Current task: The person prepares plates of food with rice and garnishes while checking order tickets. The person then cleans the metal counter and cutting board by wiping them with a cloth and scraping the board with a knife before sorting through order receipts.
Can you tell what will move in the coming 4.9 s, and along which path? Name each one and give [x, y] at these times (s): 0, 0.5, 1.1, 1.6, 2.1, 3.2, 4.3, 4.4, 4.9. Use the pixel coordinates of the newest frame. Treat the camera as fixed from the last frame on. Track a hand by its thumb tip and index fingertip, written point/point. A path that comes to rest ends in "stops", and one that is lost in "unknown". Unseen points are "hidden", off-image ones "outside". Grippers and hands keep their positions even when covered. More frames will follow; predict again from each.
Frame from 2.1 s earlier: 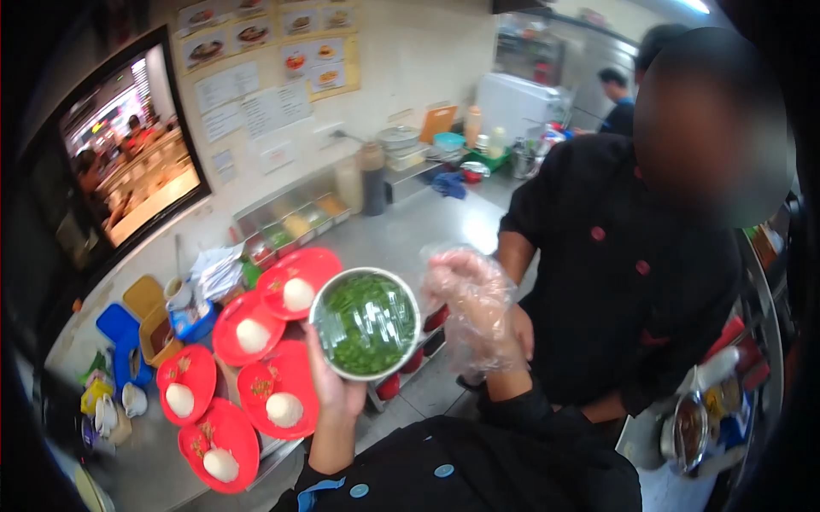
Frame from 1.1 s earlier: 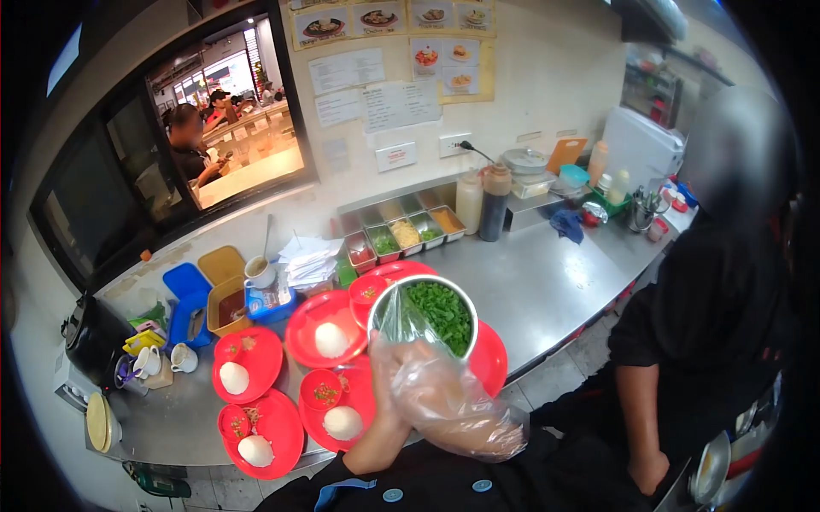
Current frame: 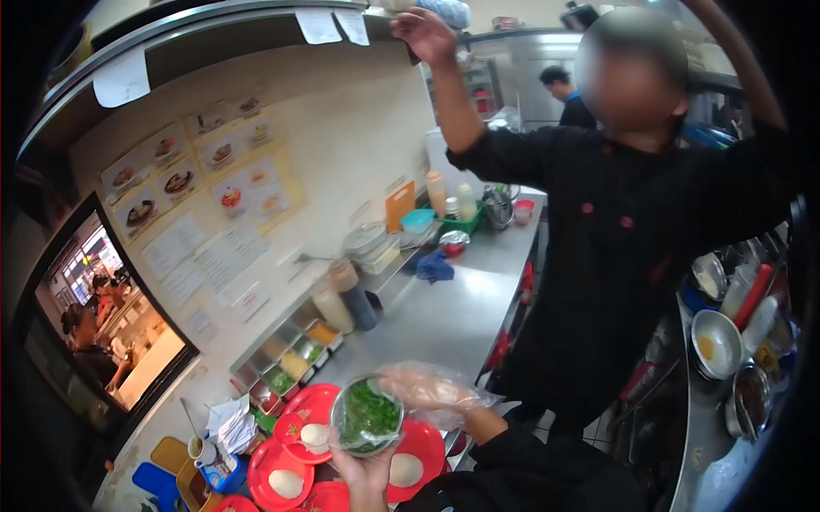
metal bowl of chopped green onions: [366, 415] [375, 433] [320, 462] [257, 489] [261, 465] [276, 350] stops
clear plastic wrap cover: [355, 422] [365, 443] [311, 469] [255, 494] [258, 470] [275, 352] stops
left hand: [331, 428]/[359, 406] [336, 440]/[369, 416] [283, 467]/[306, 444] [226, 500]/[245, 473] [233, 472]/[254, 454] [257, 339]/[260, 343] stops
right hand: [382, 386]/[380, 374] [397, 426]/[381, 404] [338, 466]/[335, 451] [260, 455]/[258, 448] [288, 450]/[281, 442] [296, 341]/[288, 335] [292, 339]/[286, 333] [287, 340]/[278, 335] [292, 343]/[287, 338]

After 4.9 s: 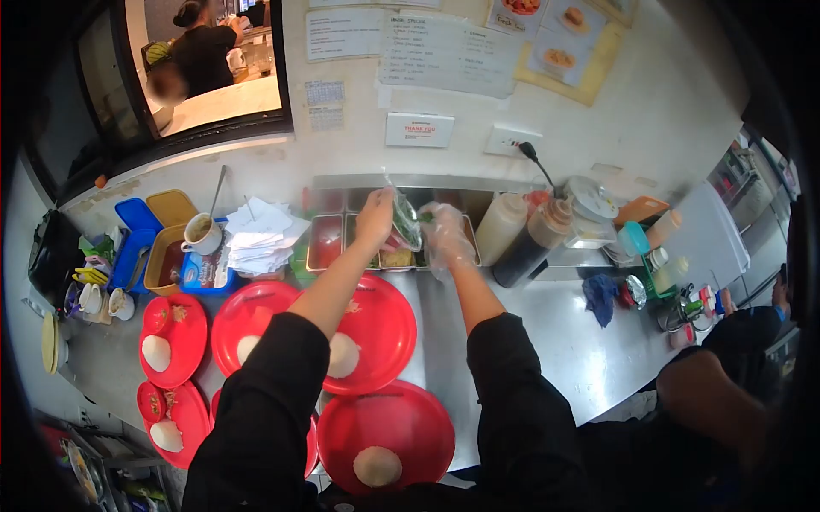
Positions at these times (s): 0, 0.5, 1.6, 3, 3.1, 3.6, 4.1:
metal bowl of chopped green onions: [404, 219] [387, 219] [382, 219] [366, 348] [374, 382] [476, 453] [524, 343]
clear plastic wrap cover: [401, 220] [383, 220] [372, 219] [349, 353] [359, 391] [479, 452] [530, 349]
left hand: [388, 189]/[386, 194] [369, 192]/[378, 199] [354, 194]/[370, 204] [313, 345]/[353, 338] [324, 378]/[358, 372] [466, 432]/[461, 435] [497, 343]/[483, 335]
right hand: [422, 227]/[422, 214] [417, 229]/[413, 206] [415, 219]/[412, 201] [446, 280]/[438, 261] [456, 339]/[453, 315] [533, 510]/outside outside

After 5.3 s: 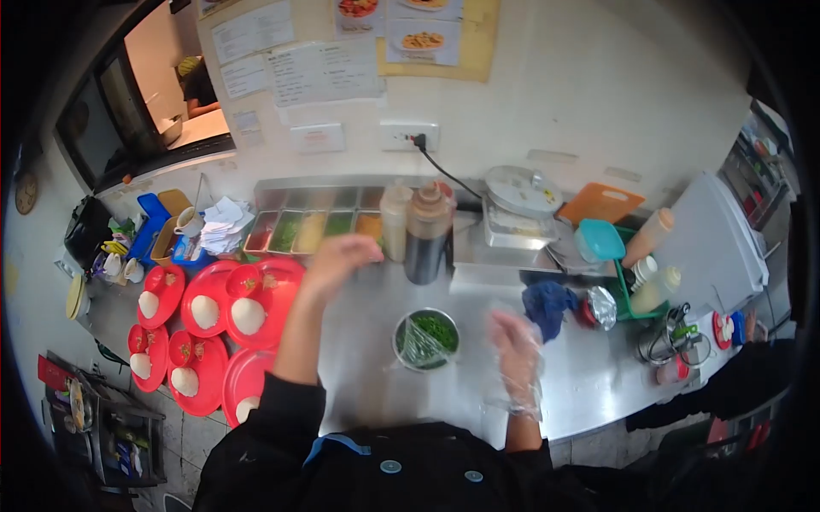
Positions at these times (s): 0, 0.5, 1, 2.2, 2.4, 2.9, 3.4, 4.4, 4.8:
metal bowl of chopped green onions: [427, 339] [427, 339] [427, 339] [427, 339] [427, 339] [427, 339] [427, 339] [418, 341] [378, 319]
clear plastic wrap cover: [418, 344] [418, 344] [418, 344] [418, 344] [418, 344] [418, 344] [418, 344] [411, 345] [370, 326]
left hand: [372, 251]/[376, 248] [482, 369]/[483, 358] [492, 369]/[489, 361] [323, 211]/[323, 211] [322, 210]/[318, 212] [323, 213]/[322, 204] [330, 214]/[331, 209] [400, 345]/[396, 352] [351, 322]/[348, 329]
right hand: [499, 331]/[501, 317] [488, 377]/[495, 362] [520, 380]/[524, 370] [524, 347]/[524, 339] [524, 341]/[523, 334] [524, 343]/[524, 338] [527, 348]/[527, 340] [430, 337]/[422, 329] [393, 322]/[382, 316]

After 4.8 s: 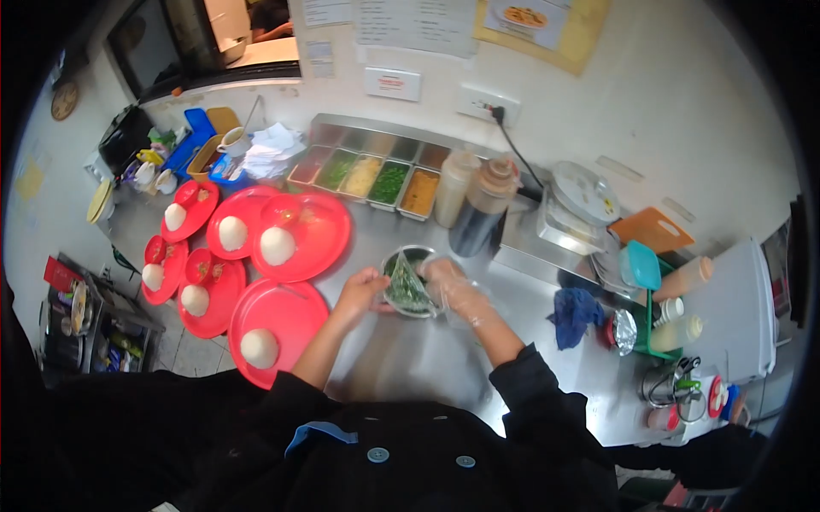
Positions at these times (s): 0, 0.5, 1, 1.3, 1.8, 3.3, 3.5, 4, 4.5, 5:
metal bowl of chopped green onions: [413, 280] [365, 213] [354, 214] [348, 210] [352, 207] [327, 206] [332, 207] [348, 211] [340, 217] [341, 221]
clear plastic wrap cover: [405, 285] [345, 211] [330, 206] [324, 203] [327, 201] [300, 199] [306, 201] [324, 204] [316, 211] [317, 214]
left hand: [387, 277]/[381, 284] [335, 206]/[332, 214] [320, 205]/[315, 214] [314, 202]/[311, 209] [317, 196]/[320, 201] [291, 198]/[292, 204] [296, 199]/[297, 205] [315, 201]/[313, 207] [306, 209]/[306, 214] [305, 211]/[308, 215]
right hand: [428, 287]/[418, 278] [377, 206]/[372, 196] [388, 175]/[393, 169] [388, 168]/[390, 166] [358, 212]/[338, 193] [393, 164]/[394, 165] [370, 169]/[366, 162] [357, 202]/[350, 193] [384, 183]/[384, 175] [364, 175]/[370, 173]

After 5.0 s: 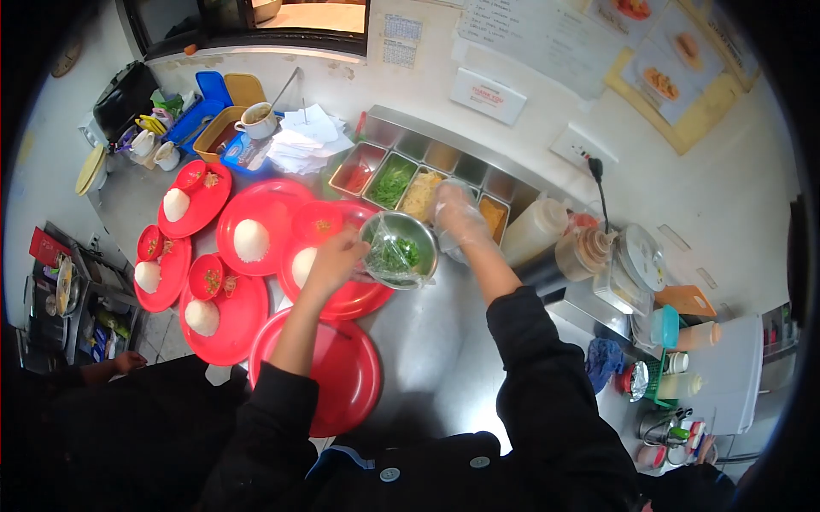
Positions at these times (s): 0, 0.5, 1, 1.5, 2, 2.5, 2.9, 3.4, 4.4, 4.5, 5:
metal bowl of chopped green onions: [397, 250] [413, 274] [406, 285] [429, 394] [268, 459] [152, 408] [135, 351] [104, 299] [90, 330] [98, 335] [109, 337]
clear plastic wrap cover: [387, 256] [402, 281] [396, 294] [408, 403] [259, 465] [146, 412] [138, 347] [98, 286] [92, 325] [99, 332] [110, 337]
stainless steel fridge door: hidden hidden hidden hidden hidden hidden hidden hidden hidden [92, 308] [176, 334]
left hand: [366, 244]/[367, 247] [382, 266]/[375, 275] [373, 283]/[366, 293] [382, 407]/[386, 404] [250, 469]/[248, 475] [147, 422]/[147, 428] [126, 363]/[128, 366] [94, 302]/[98, 305] [85, 305]/[87, 303] [85, 309]/[89, 307] [107, 315]/[114, 325]
right hand: [435, 202]/[440, 198] [441, 203]/[443, 201] [466, 206]/[469, 210] [424, 419]/[427, 386] [283, 484]/[285, 476] [168, 439]/[163, 431] [141, 319]/[144, 313] [94, 273]/[104, 270] [102, 325]/[106, 328] [101, 330]/[106, 332] [160, 318]/[168, 304]

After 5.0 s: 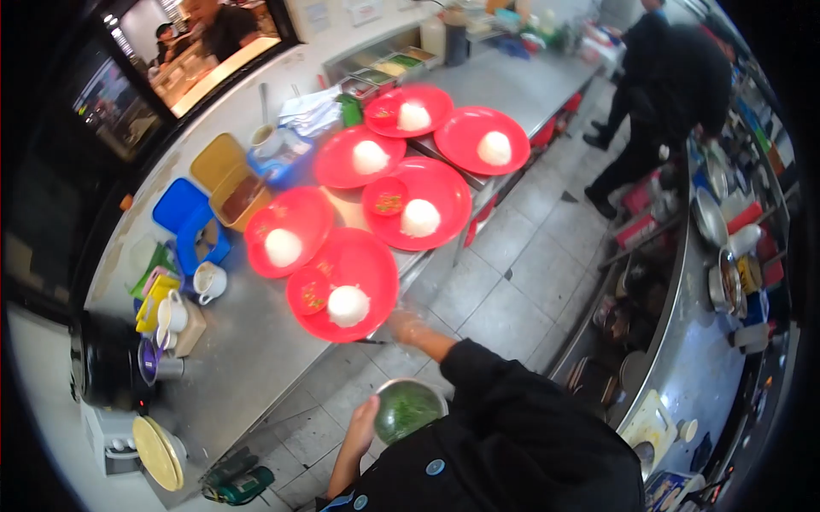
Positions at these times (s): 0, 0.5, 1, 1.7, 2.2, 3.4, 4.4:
metal bowl of chopped green onions: [409, 411] [421, 352] hidden hidden hidden hidden hidden
clear plastic wrap cover: [409, 408] [421, 351] hidden hidden hidden hidden hidden
stainless steel fridge door: [423, 288] [491, 259] [496, 251] [463, 283] [422, 299] [422, 299] hidden
metal plate with a rice mound: [644, 457] [644, 457] [644, 457] [644, 457] [644, 457] [644, 457] [708, 281]
dark blue wiping cloth: hidden hidden hidden hidden [705, 455] [705, 455] [713, 437]
left hand: [377, 399]/[391, 400] [403, 348]/[410, 350] [402, 251]/[407, 248] [464, 381]/[451, 361] [406, 371]/[400, 371] [611, 412]/[609, 413] [696, 251]/[694, 251]
right hand: [395, 330]/[380, 313] [503, 316]/[517, 299] [529, 294]/[535, 278] [466, 330]/[472, 327] [509, 442]/[511, 441] [590, 476]/[577, 475] [725, 424]/[731, 433]

